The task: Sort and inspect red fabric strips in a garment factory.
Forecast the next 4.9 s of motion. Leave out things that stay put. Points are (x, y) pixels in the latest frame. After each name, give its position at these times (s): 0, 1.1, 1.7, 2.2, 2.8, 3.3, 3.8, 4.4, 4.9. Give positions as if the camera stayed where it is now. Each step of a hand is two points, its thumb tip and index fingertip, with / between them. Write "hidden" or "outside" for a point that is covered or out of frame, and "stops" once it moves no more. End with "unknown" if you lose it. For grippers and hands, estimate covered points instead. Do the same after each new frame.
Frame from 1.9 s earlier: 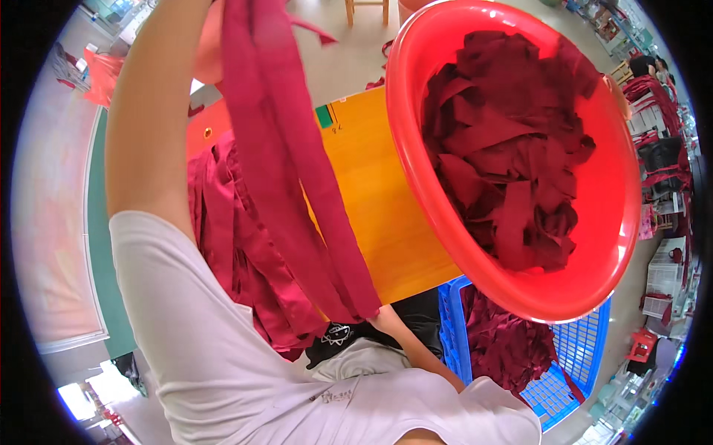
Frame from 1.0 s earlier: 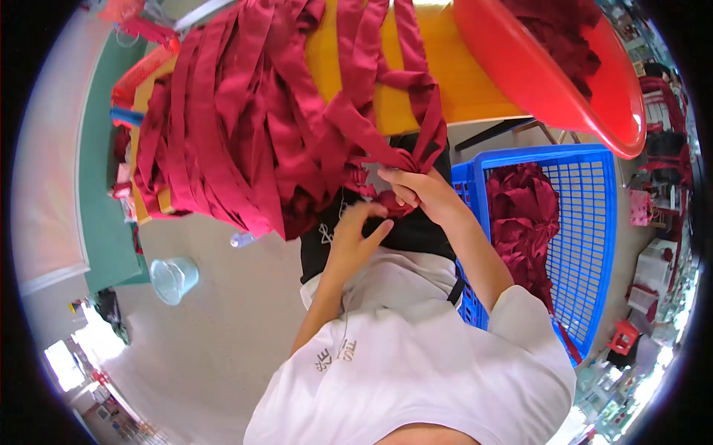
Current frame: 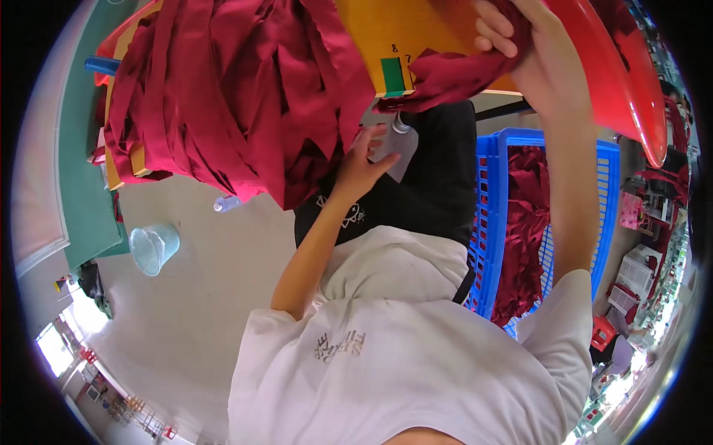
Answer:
bunch of red fabric strips: (474, 67) (477, 88) (483, 58) (468, 64) (478, 66) (474, 80) (481, 75) (441, 28) (432, 17)
left hand: (389, 151)/(385, 132) (390, 115)/(421, 149) (381, 107)/(373, 105) (376, 99)/(377, 90) (429, 129)/(423, 103) (415, 120)/(411, 119) (399, 128)/(392, 109) (438, 17)/(440, 67) (410, 21)/(430, 45)
right hand: outside outside outside outside outside outside outside/(584, 8) (449, 61)/(426, 72) (452, 70)/(434, 64)

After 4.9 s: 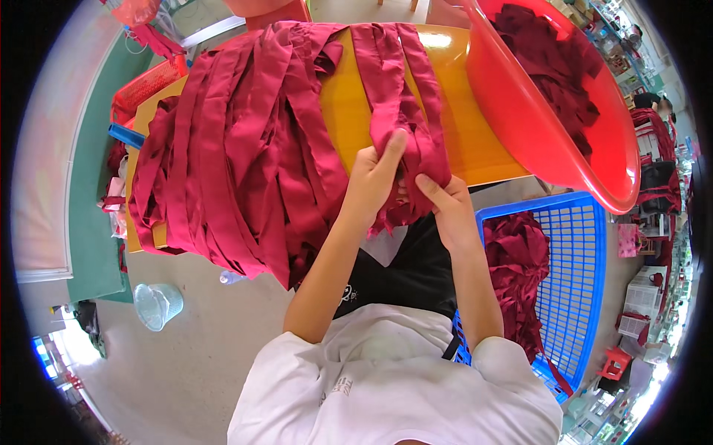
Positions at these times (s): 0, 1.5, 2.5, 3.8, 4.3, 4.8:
bunch of red fabric strips: (408, 125) (396, 125) (406, 108) (403, 102) (418, 98) (406, 111)
left hand: (388, 132)/(407, 150) (409, 145)/(395, 117) (322, 147)/(302, 157) (344, 24)/(346, 26) (323, 36)/(308, 34) (371, 80)/(353, 85)
right hand: (424, 173)/(410, 168) (419, 168)/(399, 178) (403, 133)/(385, 124) (401, 129)/(384, 128) (418, 124)/(401, 124) (402, 120)/(380, 122)

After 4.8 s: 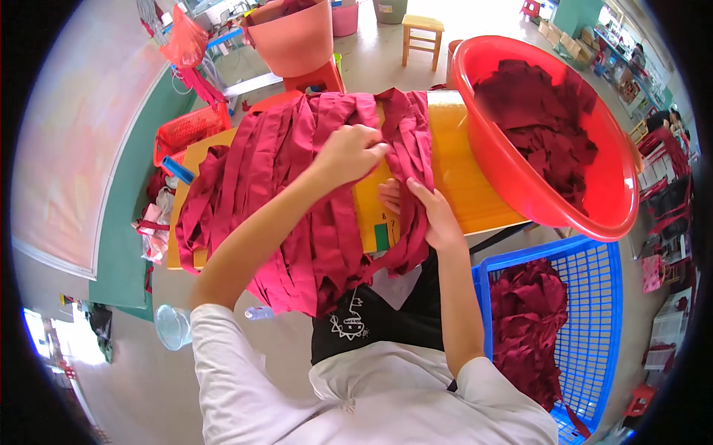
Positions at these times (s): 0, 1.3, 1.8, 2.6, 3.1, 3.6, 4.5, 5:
bunch of red fabric strips: (414, 172) (424, 168) (428, 169) (427, 168) (430, 169) (430, 168) (419, 169) (420, 175)
left hand: (385, 146)/(371, 151) (403, 264)/(400, 262) (407, 275)/(387, 252) (373, 248)/(369, 250) (296, 194)/(290, 192) (338, 184)/(327, 171) (339, 168)/(336, 177) (431, 259)/(422, 250)
right hand: (410, 180)/(394, 182) (427, 181)/(413, 180) (436, 180)/(422, 179) (434, 179)/(423, 178) (432, 182)/(420, 180) (435, 183)/(421, 182) (418, 181)/(405, 189) (416, 186)/(409, 194)

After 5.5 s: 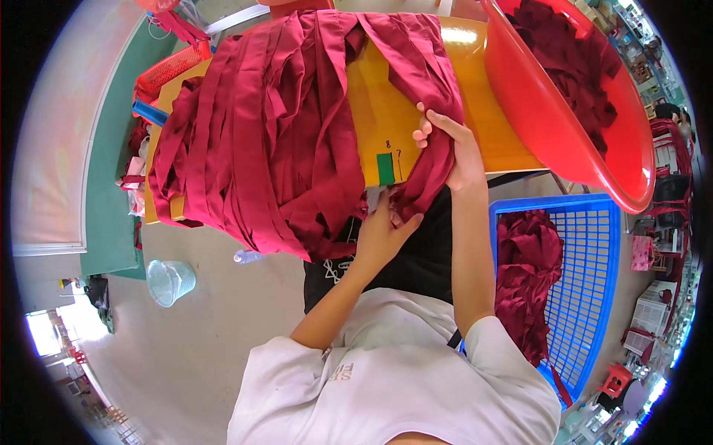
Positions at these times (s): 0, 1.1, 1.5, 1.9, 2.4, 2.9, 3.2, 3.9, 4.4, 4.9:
bunch of red fabric strips: (440, 100) (437, 96) (445, 97) (440, 103) (453, 93) (463, 99) (460, 99) (463, 101) (461, 99) (436, 103)
left hand: (414, 220)/(401, 211) (400, 233)/(400, 215) (402, 222)/(398, 210) (409, 211)/(405, 199) (402, 214)/(396, 208) (405, 204)/(391, 191) (403, 215)/(392, 203) (400, 211)/(383, 190) (396, 219)/(396, 202) (398, 205)/(401, 196)
right hand: (434, 111)/(419, 107) (436, 107)/(421, 104) (444, 110)/(437, 113) (443, 116)/(434, 119) (451, 110)/(445, 112) (452, 110)/(443, 110) (456, 111)/(453, 115) (457, 113)/(449, 113) (454, 112)/(446, 115) (432, 115)/(432, 129)

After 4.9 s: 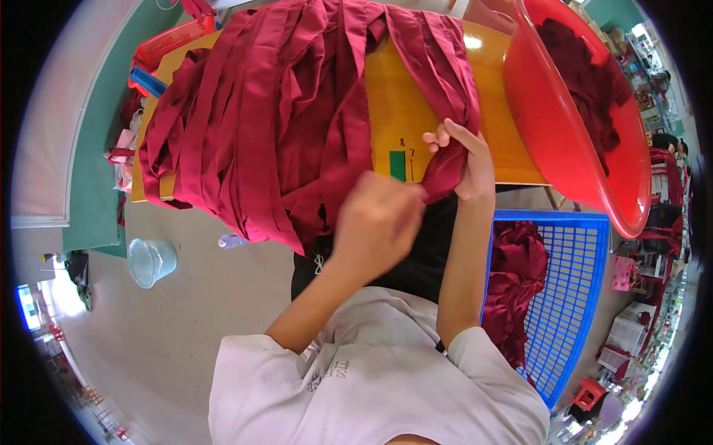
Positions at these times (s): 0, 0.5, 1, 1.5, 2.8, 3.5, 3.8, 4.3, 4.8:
bunch of red fabric strips: (457, 109) (457, 112) (457, 109) (448, 110) (458, 104) (467, 114) (470, 116) (464, 135) (471, 133)
left hand: (408, 206)/(412, 197) (345, 125)/(335, 107) (330, 133)/(319, 107) (445, 167)/(432, 157) (465, 140)/(465, 137) (411, 261)/(409, 252) (399, 213)/(395, 210) (421, 219)/(415, 208) (399, 220)/(401, 205)
right hand: (452, 121)/(450, 134) (448, 124)/(443, 135) (446, 123)/(439, 133) (439, 131)/(428, 126) (467, 120)/(444, 111) (478, 119)/(475, 129) (476, 118)/(477, 133) (474, 117)/(465, 119) (476, 121)/(479, 138)

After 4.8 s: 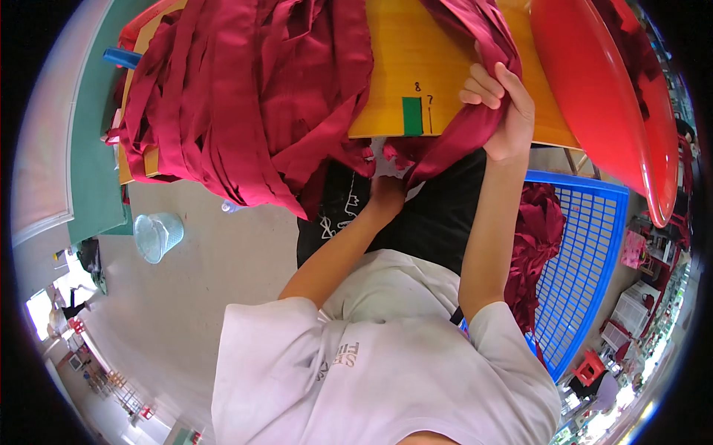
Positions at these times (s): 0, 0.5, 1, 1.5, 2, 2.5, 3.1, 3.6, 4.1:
bunch of red fabric strips: (488, 78) (500, 75) (490, 62) (475, 57) (472, 54) (476, 48) (472, 43) (465, 48) (473, 41)
single red fabric strip: hidden hidden hidden hidden hidden (370, 30) (363, 50) (366, 29) (507, 89)
left hand: (407, 174)/(410, 157) (416, 173)/(412, 159) (407, 226)/(405, 227) (424, 181)/(420, 178) (329, 98)/(323, 100) (365, 36)/(361, 45) (378, 112)/(362, 89) (372, 66)/(367, 77) (498, 139)/(499, 126)
right hand: (499, 64)/(502, 83) (500, 76)/(509, 104) (495, 68)/(506, 92) (473, 76)/(443, 68) (458, 73)/(439, 74) (452, 67)/(431, 67) (471, 65)/(442, 54) (458, 59)/(434, 56) (499, 60)/(453, 60)

